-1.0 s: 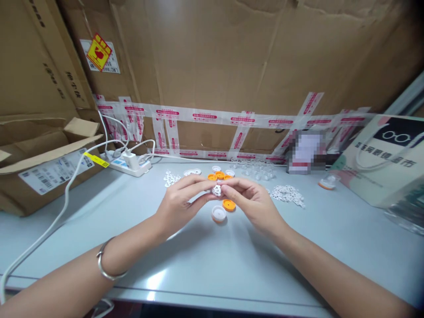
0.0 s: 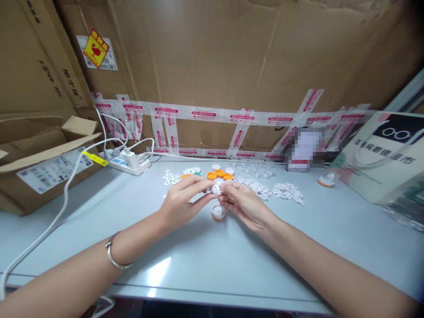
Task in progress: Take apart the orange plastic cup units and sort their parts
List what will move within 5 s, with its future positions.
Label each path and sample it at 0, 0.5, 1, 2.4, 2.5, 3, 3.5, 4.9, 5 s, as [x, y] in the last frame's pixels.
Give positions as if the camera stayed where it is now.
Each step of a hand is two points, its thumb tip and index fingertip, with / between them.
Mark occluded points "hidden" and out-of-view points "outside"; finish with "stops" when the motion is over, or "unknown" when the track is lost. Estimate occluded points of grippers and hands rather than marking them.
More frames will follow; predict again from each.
white plastic gear assembly: [216, 189] [206, 178] [214, 186] [216, 192] [216, 192] [218, 195] [203, 174] [291, 186] [290, 187]
left hand: [212, 193]/[217, 185] [207, 180]/[209, 179] [213, 188]/[211, 186] [213, 194]/[215, 194] [213, 195]/[215, 195] [215, 196]/[220, 194] [205, 181]/[204, 173] [218, 206]/[212, 197] [218, 215]/[212, 196]
right hand: [219, 185]/[221, 187] [255, 183]/[255, 185] [217, 190]/[211, 188] [218, 192]/[208, 188] [217, 192]/[208, 188] [215, 191]/[213, 192] [253, 175]/[250, 176] [290, 186]/[299, 190] [290, 187]/[299, 192]

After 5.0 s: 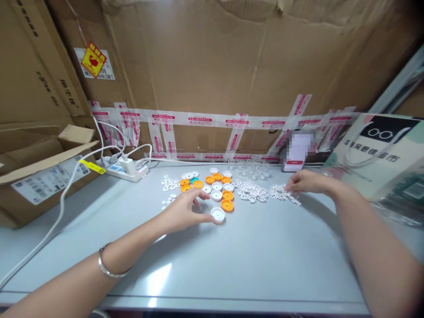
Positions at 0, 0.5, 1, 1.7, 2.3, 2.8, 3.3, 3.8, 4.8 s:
white plastic cup: [217, 215] [219, 215] [219, 213] [221, 180] stops
left hand: [216, 219]/[210, 200] [222, 226]/[217, 214] [218, 231]/[220, 220] [217, 230]/[222, 219] [220, 242]/[212, 216] [217, 227]/[214, 226] [210, 227]/[209, 232] [175, 196]/[177, 199] [218, 228]/[214, 220]
right hand: [285, 188]/[294, 193] [222, 216]/[224, 204] [222, 219]/[220, 209] [222, 182]/[220, 178] [217, 241]/[220, 225] [216, 234]/[221, 228] [216, 233]/[222, 230] [217, 235]/[220, 228] [219, 219]/[218, 222]

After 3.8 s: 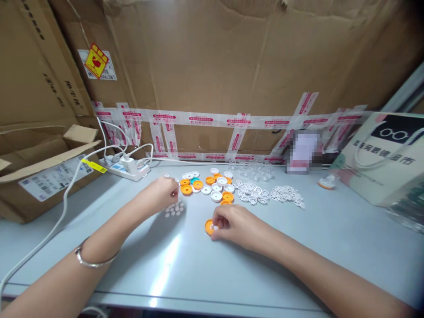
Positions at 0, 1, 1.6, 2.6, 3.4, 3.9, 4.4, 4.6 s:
left hand: [173, 196]/[175, 200] [215, 230]/[211, 222] [213, 227]/[211, 221] [214, 231]/[213, 224] [217, 217]/[217, 203] [181, 202]/[181, 202] [204, 211]/[205, 210] [214, 224]/[210, 224]
right hand: [213, 237]/[217, 230] [217, 221]/[215, 224] [218, 224]/[215, 223] [219, 231]/[218, 225] [216, 198]/[219, 197] [214, 207]/[213, 205] [215, 234]/[214, 226] [215, 234]/[220, 230]

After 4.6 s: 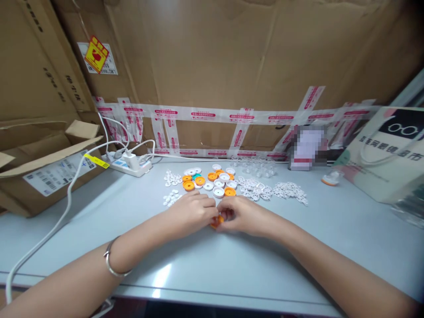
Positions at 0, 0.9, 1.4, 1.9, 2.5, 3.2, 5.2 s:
orange plastic base: [217, 221] [225, 219] [220, 220] [217, 222] [225, 197] [192, 173] [195, 175]
small white plastic axle: hidden hidden hidden [218, 221] [216, 223] hidden [183, 167]
left hand: [217, 219]/[213, 219] [217, 226]/[211, 229] [218, 218]/[215, 220] [143, 183]/[144, 186] [151, 180]/[152, 185] [211, 223]/[215, 230] [183, 169]/[187, 169]
right hand: [218, 229]/[223, 224] [226, 225]/[223, 224] [220, 228]/[223, 224] [222, 228]/[218, 221] [225, 202]/[224, 196] [192, 176]/[193, 171] unknown

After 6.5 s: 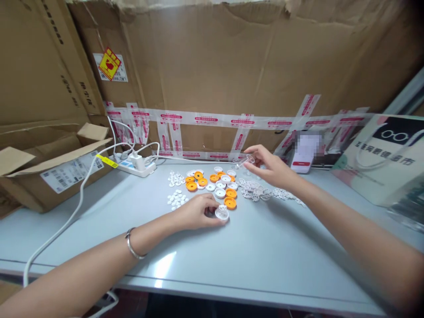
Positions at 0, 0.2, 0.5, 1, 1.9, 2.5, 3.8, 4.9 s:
white plastic gear assembly: [223, 209] [222, 209] [223, 208] [222, 207] [228, 182] [224, 188] [223, 194] [221, 188]
left hand: [226, 224]/[219, 220] [226, 223]/[221, 219] [226, 223]/[221, 219] [225, 221]/[220, 220] [223, 197]/[227, 177] [220, 192]/[229, 184] [219, 197]/[226, 192] [221, 189]/[222, 189]
right hand: [244, 167]/[244, 158] [242, 166]/[244, 161] [239, 169]/[241, 164] [221, 214]/[227, 213] [221, 186]/[229, 196] [224, 190]/[223, 202] [224, 190]/[219, 194] [229, 187]/[223, 186]

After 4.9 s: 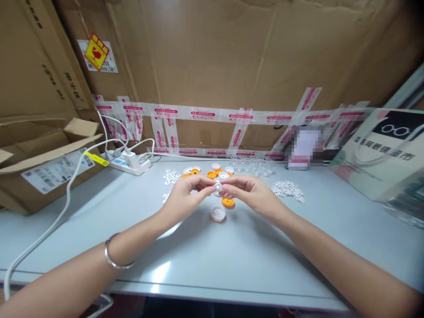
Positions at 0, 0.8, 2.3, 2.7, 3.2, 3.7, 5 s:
white plastic cup: [218, 214] [218, 214] [218, 214] [218, 214] [218, 214] [218, 214] [228, 186]
white plastic gear assembly: [218, 187] [220, 189] [219, 188] [219, 188] [218, 195] [277, 182] hidden
left hand: [218, 189]/[219, 188] [213, 194]/[222, 186] [216, 194]/[222, 185] [217, 195]/[222, 185] [221, 202]/[224, 192] [220, 204]/[222, 191] [216, 224]/[221, 214]
right hand: [226, 187]/[220, 185] [223, 189]/[216, 185] [283, 178]/[287, 178] [254, 177]/[258, 178] [220, 194]/[222, 197] [274, 182]/[279, 184] [227, 191]/[224, 184]

